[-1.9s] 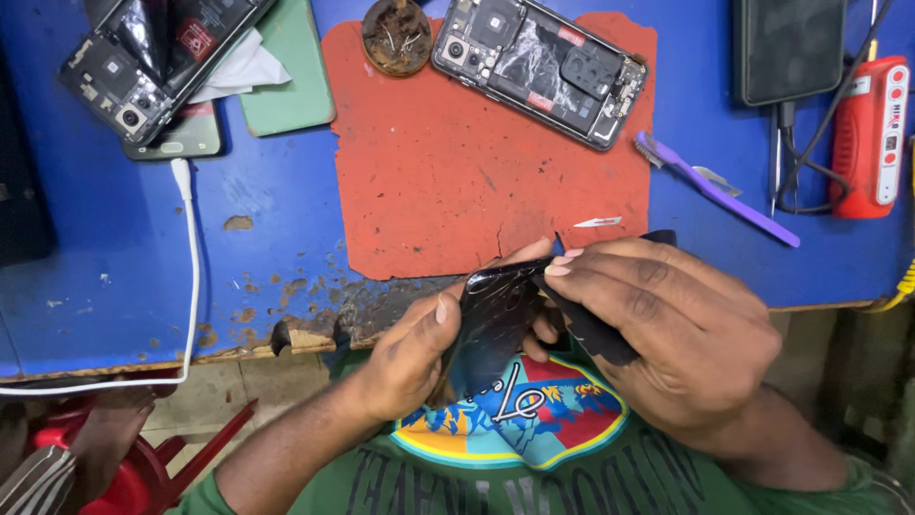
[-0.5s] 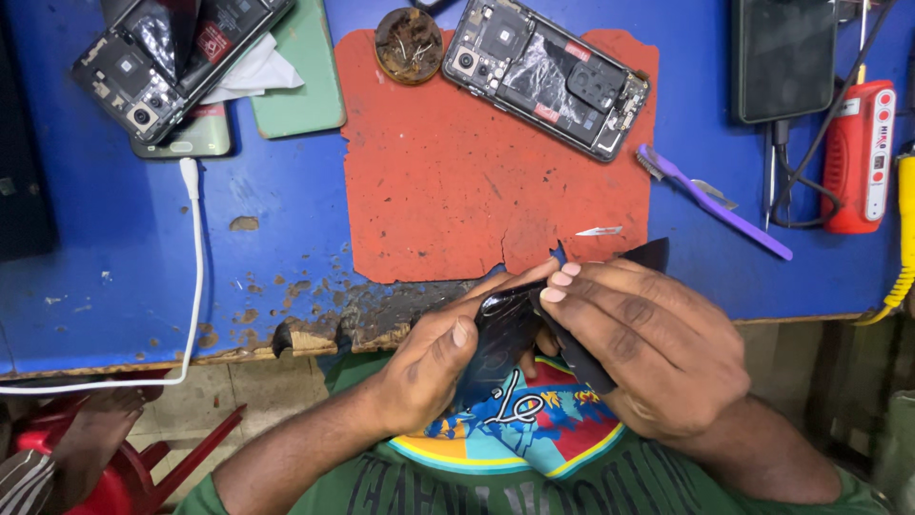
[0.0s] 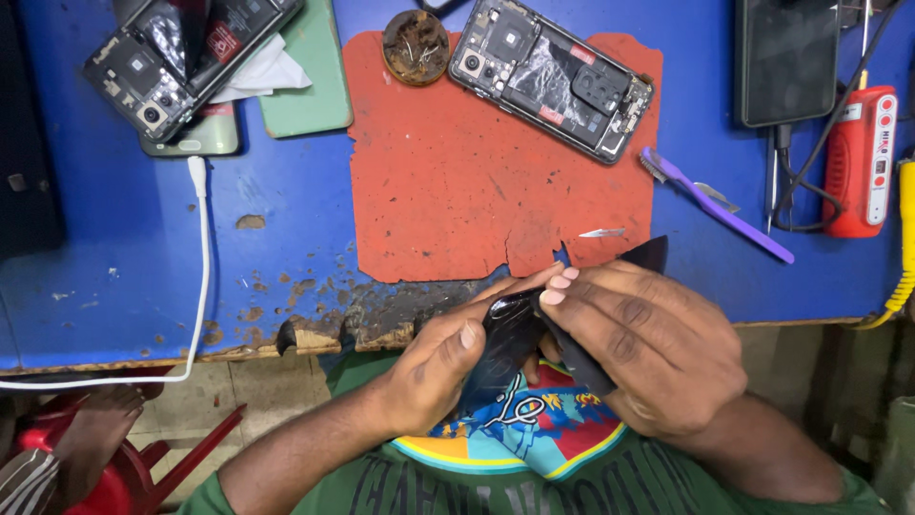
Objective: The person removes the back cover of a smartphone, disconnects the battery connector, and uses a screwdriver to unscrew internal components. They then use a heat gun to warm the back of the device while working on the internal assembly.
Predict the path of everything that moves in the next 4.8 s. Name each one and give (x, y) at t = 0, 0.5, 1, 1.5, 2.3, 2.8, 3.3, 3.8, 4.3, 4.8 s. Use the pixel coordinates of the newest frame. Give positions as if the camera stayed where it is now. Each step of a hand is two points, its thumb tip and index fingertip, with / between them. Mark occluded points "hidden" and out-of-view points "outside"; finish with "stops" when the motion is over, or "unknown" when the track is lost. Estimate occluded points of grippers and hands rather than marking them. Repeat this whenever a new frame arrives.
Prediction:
black smartphone with yellow-edged battery: (497, 348) (494, 336) (472, 331) (481, 333) (480, 339) (481, 340) (482, 342) (492, 347) (501, 346) (517, 349)
cracked black phone back cover: (497, 351) (494, 339) (472, 334) (481, 336) (480, 341) (481, 343) (482, 344) (492, 350) (501, 349) (517, 352)
thin black plastic sheet: (592, 329) (614, 300) (682, 174) stops
small scalpel blade: (603, 233) (603, 233) (603, 233) (585, 246) (549, 270) (553, 273) hidden hidden hidden (565, 306)
left hand: (471, 323)/(554, 274) (453, 303)/(545, 266) (408, 269)/(519, 243) (425, 274)/(537, 258) (435, 281)/(538, 262) (440, 283)/(539, 269) (450, 288)/(536, 268) (461, 302)/(542, 277) (468, 299)/(548, 295) (502, 355)/(552, 287)
right hand: (539, 333)/(557, 289) (609, 259)/(618, 250) (621, 234)/(621, 221) (616, 246)/(629, 238) (544, 286)/(548, 266) (544, 294)/(546, 269) (541, 308)/(540, 276) (565, 304)/(552, 278) (577, 304)/(554, 283) (594, 304)/(575, 294)

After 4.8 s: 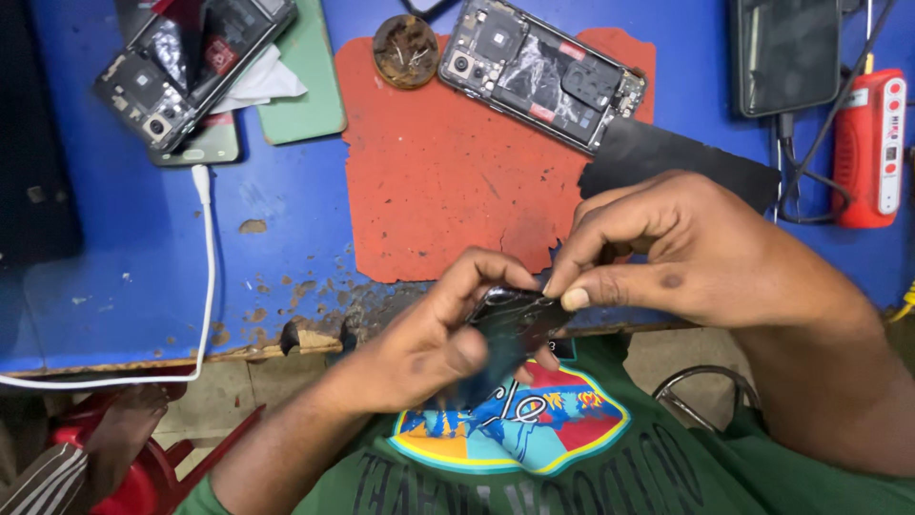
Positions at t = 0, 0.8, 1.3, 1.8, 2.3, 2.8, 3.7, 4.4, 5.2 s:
black smartphone with yellow-edged battery: (500, 340) (491, 306) (487, 205) (465, 209) (468, 201) (463, 199) (457, 201) (455, 198) (453, 193)
cracked black phone back cover: (500, 343) (491, 309) (490, 212) (465, 215) (467, 208) (462, 205) (456, 208) (454, 205) (453, 201)
thin black plastic sheet: (679, 163) (679, 163) (679, 163) (679, 163) (679, 163) (679, 163) (679, 163) (643, 216) (635, 211)
small scalpel blade: (550, 299) (546, 267) (566, 207) (565, 221) (561, 225) (561, 224) hidden (581, 230) (581, 230)
left hand: (478, 344)/(540, 281) (521, 361)/(474, 215) (497, 241)/(504, 167) (510, 239)/(522, 194) (516, 231)/(527, 184) (499, 225)/(520, 182) (495, 213)/(512, 188) (508, 212)/(516, 182) (500, 204)/(509, 179)
right hand: (581, 297)/(563, 287) (569, 274)/(559, 257) (582, 217)/(590, 205) (585, 216)/(584, 215) (586, 228)/(585, 220) (587, 230)/(585, 217) (588, 250)/(589, 225) (629, 237)/(655, 212) (607, 240)/(615, 194)

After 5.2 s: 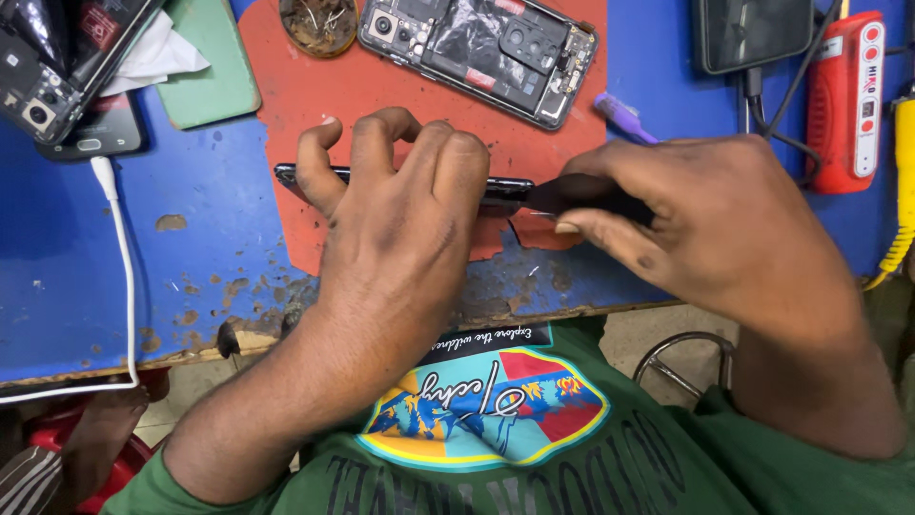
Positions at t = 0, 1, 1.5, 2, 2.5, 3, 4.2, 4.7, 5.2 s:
black smartphone with yellow-edged battery: (406, 187) (399, 187) (407, 200) (410, 197) (415, 192) (419, 194) stops
thin black plastic sheet: (608, 197) (602, 202) (593, 274) (574, 282) (579, 282) (573, 282) (570, 280) (569, 280) (562, 282)
left hand: (460, 198)/(466, 170) (435, 200)/(453, 164) (435, 201)/(463, 147) (454, 220)/(481, 150) (452, 206)/(474, 158) (455, 217)/(480, 159) (457, 226)/(476, 166) (453, 228)/(476, 169) (468, 231)/(484, 167)
right hand: (577, 232)/(583, 182) (579, 230)/(584, 198) (567, 237)/(571, 214) (558, 241)/(560, 239) (565, 246)/(566, 243) (559, 245)/(562, 250) (556, 241)/(569, 227) (559, 246)/(571, 232) (550, 242)/(561, 222)

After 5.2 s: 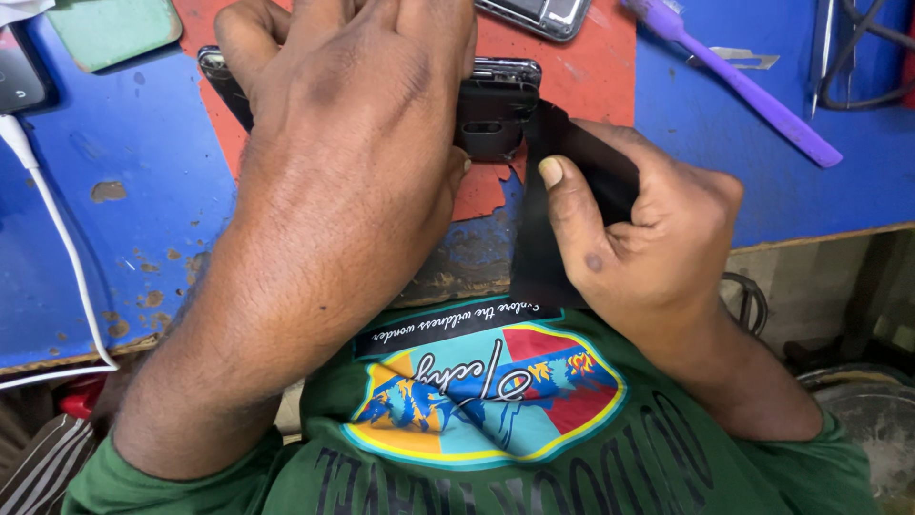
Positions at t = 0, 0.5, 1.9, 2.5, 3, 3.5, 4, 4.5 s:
thin black plastic sheet: (569, 203) (744, 121) (775, 19) (775, 19) (775, 19) (775, 19) (775, 19) outside
small scalpel blade: hidden (565, 161) (559, 107) (541, 112) (539, 110) (538, 116) (537, 120) (556, 156)
left hand: (444, 145)/(454, 35) (428, 130)/(445, 41) (471, 152)/(503, 19) (473, 151)/(505, 19) (469, 153)/(508, 20) (463, 139)/(502, 37) (459, 119)/(500, 43) (454, 119)/(502, 40)
right hand: (553, 154)/(566, 127) (730, 98)/outside (569, 116)/(581, 92) (550, 125)/(559, 99) (552, 102)/(546, 86) (574, 101)/(575, 96) (565, 108)/(566, 97) (665, 89)/(705, 29)

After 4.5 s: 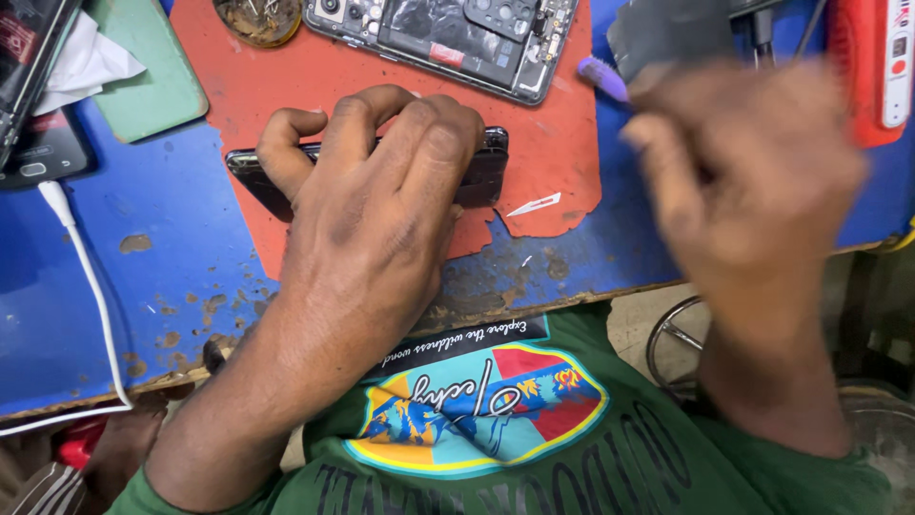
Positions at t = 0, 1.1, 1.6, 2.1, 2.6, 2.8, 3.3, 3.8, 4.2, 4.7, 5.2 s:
black smartphone with yellow-edged battery: (369, 172) (377, 170) (378, 169) (381, 166) (371, 165) (369, 163) (370, 155) (370, 145) (343, 177) (344, 189) (332, 205)
cracked black phone back cover: (369, 180) (376, 186) (374, 184) (354, 184) (319, 186) (318, 186) (320, 183) (318, 196) (290, 212) (317, 235) (320, 327)
thin black plastic sheet: (679, 57) (613, 151) (600, 157) (584, 152) (566, 171) (579, 160) (572, 170) (614, 135) (657, 115) (703, 100) (751, 76)
left hand: (440, 185)/(472, 128) (453, 180)/(479, 131) (445, 179)/(482, 135) (450, 184)/(479, 125) (444, 183)/(469, 129) (443, 180)/(466, 130) (443, 174)/(459, 129) (433, 178)/(449, 92) (386, 214)/(381, 143) (367, 235)/(361, 180) (410, 373)/(410, 333)
right hand: (621, 147)/(644, 103) (558, 167)/(580, 131) (564, 176)/(576, 137) (551, 192)/(587, 159) (546, 213)/(549, 177) (549, 192)/(582, 155) (543, 211)/(578, 175) (584, 164)/(607, 120) (622, 135)/(633, 84) (645, 80)/(711, 14) (721, 29)/outside

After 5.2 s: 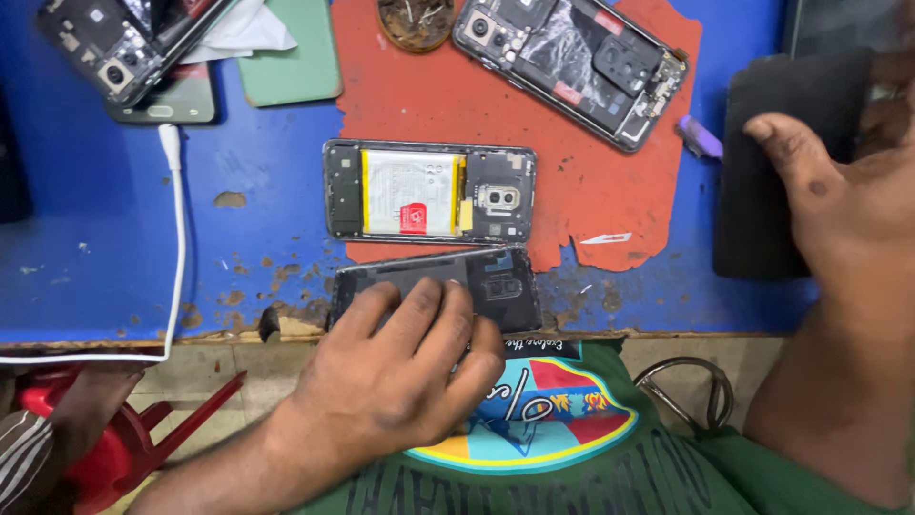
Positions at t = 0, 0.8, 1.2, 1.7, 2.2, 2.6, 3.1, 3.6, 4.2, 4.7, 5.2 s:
black smartphone with yellow-edged battery: (429, 192) (435, 188) (443, 191) (463, 196) (491, 235) (494, 223) (520, 199) stops
cracked black phone back cover: (435, 290) (398, 303) (184, 238) (224, 181) (177, 198) (177, 198) (177, 198) (243, 157) (359, 175) (440, 116) (564, 18)
thin black plastic sheet: (786, 164) (766, 162) stops
opened phone with black battery: (569, 60) (569, 60) (569, 60) (569, 60) (569, 60) (569, 60) (569, 60) (614, 21) outside hidden hidden
left hand: (466, 359)/(476, 321) (447, 375)/(432, 355) (197, 266)/(200, 257) (330, 235)/(310, 175) (469, 233)/(487, 160) (518, 268)/(512, 218) (258, 235)/(163, 104) (283, 227)/(162, 90) (382, 247)/(312, 128) (429, 203)/(402, 54) (550, 105)/outside
right hand: (764, 124)/(811, 81) (515, 261)/(526, 143) (498, 269)/(518, 135) (495, 260)/(477, 116) (549, 246)/(527, 201) (515, 297)/(534, 223) (544, 271)/(531, 198) (626, 119)/(669, 5) outside unknown

